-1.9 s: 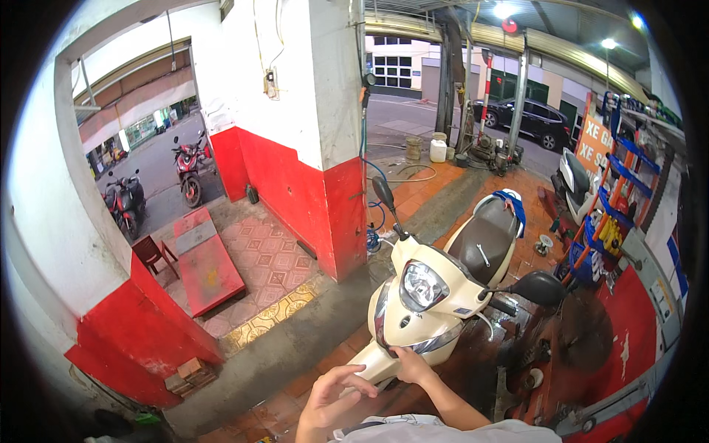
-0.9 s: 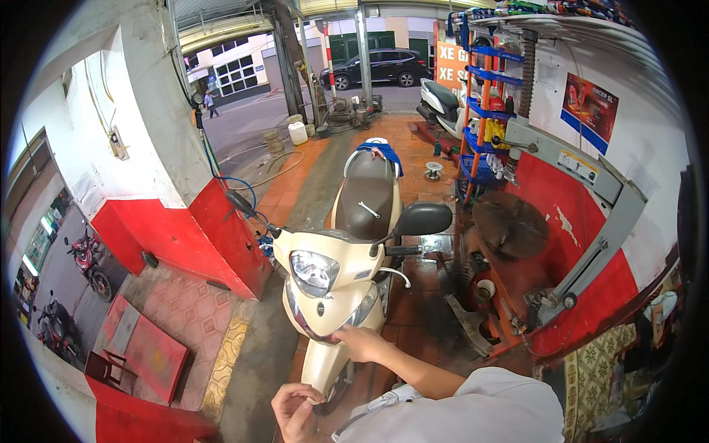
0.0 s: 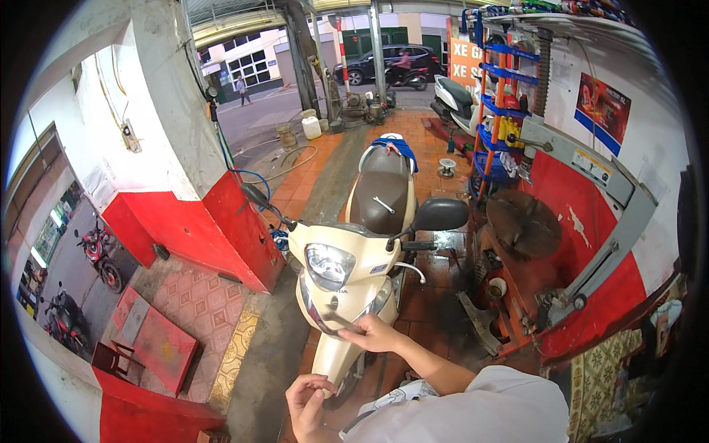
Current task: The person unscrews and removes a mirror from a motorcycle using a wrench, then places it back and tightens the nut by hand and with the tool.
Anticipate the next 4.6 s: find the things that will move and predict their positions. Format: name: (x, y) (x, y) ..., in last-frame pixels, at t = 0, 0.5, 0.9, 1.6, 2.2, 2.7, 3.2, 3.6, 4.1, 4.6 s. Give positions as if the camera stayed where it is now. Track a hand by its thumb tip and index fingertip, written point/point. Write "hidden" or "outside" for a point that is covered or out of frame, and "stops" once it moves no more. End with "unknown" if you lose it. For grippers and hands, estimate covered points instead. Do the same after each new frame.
large silver combination wrench: (345, 324) (323, 361) (350, 341) (441, 287) (451, 282) (447, 277) (445, 275) (444, 284) (456, 283) (452, 277)
left hand: (321, 392)/(323, 378) (312, 362)/(321, 357) (342, 340)/(341, 333) (439, 290)/(432, 284) (449, 288)/(443, 284) (446, 275)/(442, 273) (445, 277)/(438, 274) (443, 287)/(436, 282) (454, 286)/(449, 279) (450, 283)/(442, 278)
right hand: (340, 335)/(358, 342) (335, 371)/(344, 372) (373, 339)/(369, 342) (445, 279)/(450, 285) (457, 275)/(460, 284) (450, 272)/(454, 280) (448, 269)/(449, 275) (448, 276)/(453, 283) (461, 276)/(466, 284) (456, 270)/(460, 278)

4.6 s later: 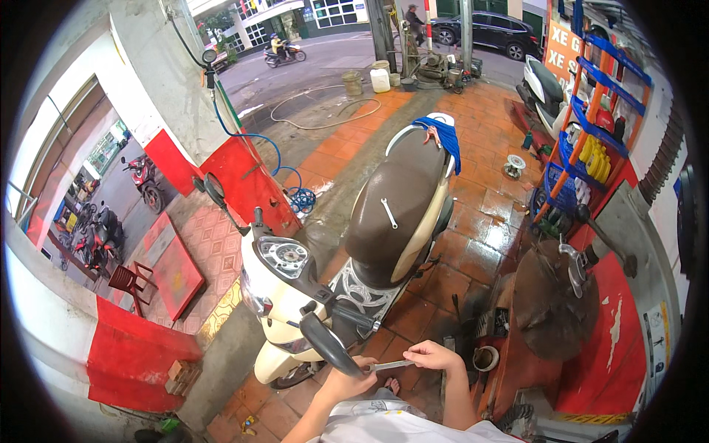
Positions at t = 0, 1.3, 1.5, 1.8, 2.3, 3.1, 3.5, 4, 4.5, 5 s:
large silver combination wrench: (390, 364) (349, 368) (324, 367) (306, 368) (300, 362) (343, 350) (366, 340) stops
left hand: (374, 375)/(374, 362) (333, 374)/(332, 362) (313, 372)/(311, 357) (294, 368)/(292, 350) (282, 353)/(284, 338) (312, 331)/(311, 320) (318, 312)/(317, 303) stops
right hand: (405, 356)/(408, 365) (366, 363)/(369, 374) (341, 371)/(344, 380) (321, 378)/(324, 386) (307, 372)/(311, 377) (346, 368)/(351, 370) (368, 326)/(363, 333) (368, 330)/(358, 338) stops

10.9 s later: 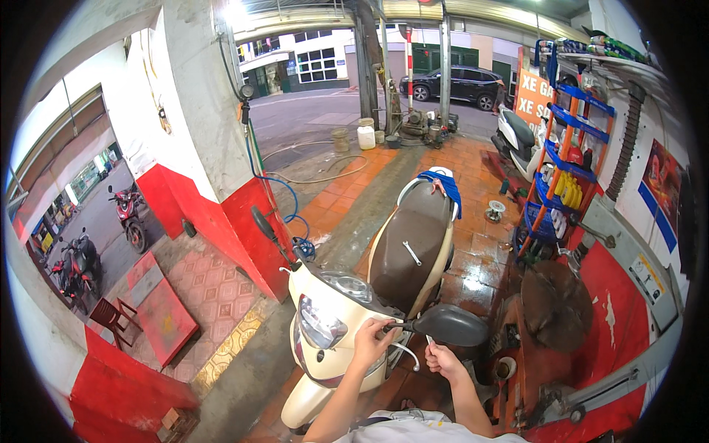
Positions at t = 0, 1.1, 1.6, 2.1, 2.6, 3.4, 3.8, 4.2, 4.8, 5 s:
large silver combination wrench: (430, 340) hidden (428, 341) (429, 340) (429, 328) (391, 310) (387, 309) (391, 311) (395, 309) (386, 307)
left hand: (394, 332)/(393, 321) (393, 331)/(391, 321) (392, 331)/(391, 322) (393, 331)/(391, 321) (380, 338)/(379, 331) (378, 340)/(384, 336) (379, 340)/(381, 334) (376, 334)/(382, 328) stops

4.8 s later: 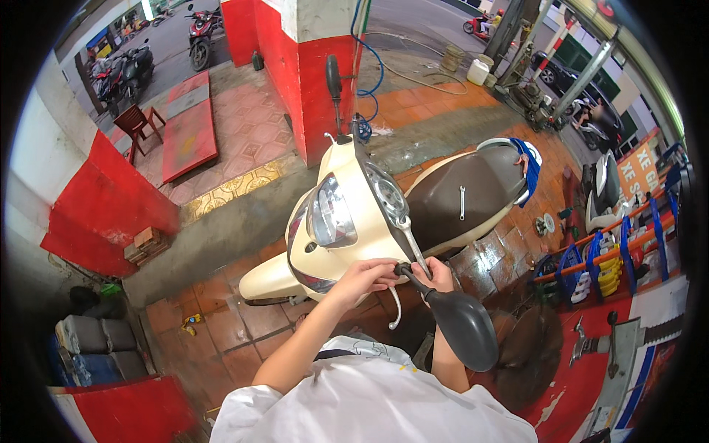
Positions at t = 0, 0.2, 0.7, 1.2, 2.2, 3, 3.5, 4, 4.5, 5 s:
large silver combination wrench: (417, 250) (410, 243) (418, 251) (416, 250) (412, 245) (426, 243) (433, 240) (434, 264) (403, 296) (402, 300)
left hand: (389, 264)/(394, 261) (387, 268)/(394, 264) (386, 265)/(395, 261) (383, 266)/(395, 264) (382, 266)/(395, 268) (390, 267)/(401, 269) (397, 269)/(407, 273) (375, 265)/(386, 266) (383, 287)/(391, 296) (403, 294)/(412, 314)
right hand: (412, 265)/(416, 271) (408, 255)/(407, 256) (413, 268)/(412, 266) (412, 263)/(409, 262) (410, 258)/(405, 259) (421, 264)/(416, 268) (426, 265)/(421, 269) (442, 285)/(431, 289) (409, 312)/(397, 323) (414, 312)/(409, 316)

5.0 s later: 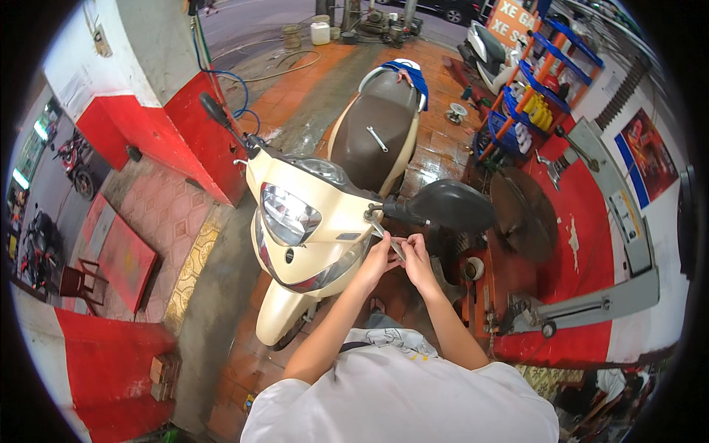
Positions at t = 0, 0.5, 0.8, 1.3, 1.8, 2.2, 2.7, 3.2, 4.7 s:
black oval rear-view mirror: (451, 206) (451, 206) (451, 206) (451, 206) (451, 206) (451, 206) (451, 206) (451, 206) (416, 137)
left hand: (385, 232)/(404, 243) (370, 227)/(388, 251) (364, 228)/(384, 251) (365, 223)/(384, 248) (391, 229)/(389, 249) (385, 219)/(394, 231) (395, 222)/(407, 224) (383, 201)/(399, 197) (376, 173)/(378, 177)
right hand: (405, 239)/(404, 246) (398, 224)/(398, 200) (393, 219)/(394, 200) (395, 218)/(401, 193) (404, 228)/(404, 212) (399, 254)/(401, 229) (395, 234)/(400, 234) (443, 238)/(423, 255) (426, 196)/(429, 210)

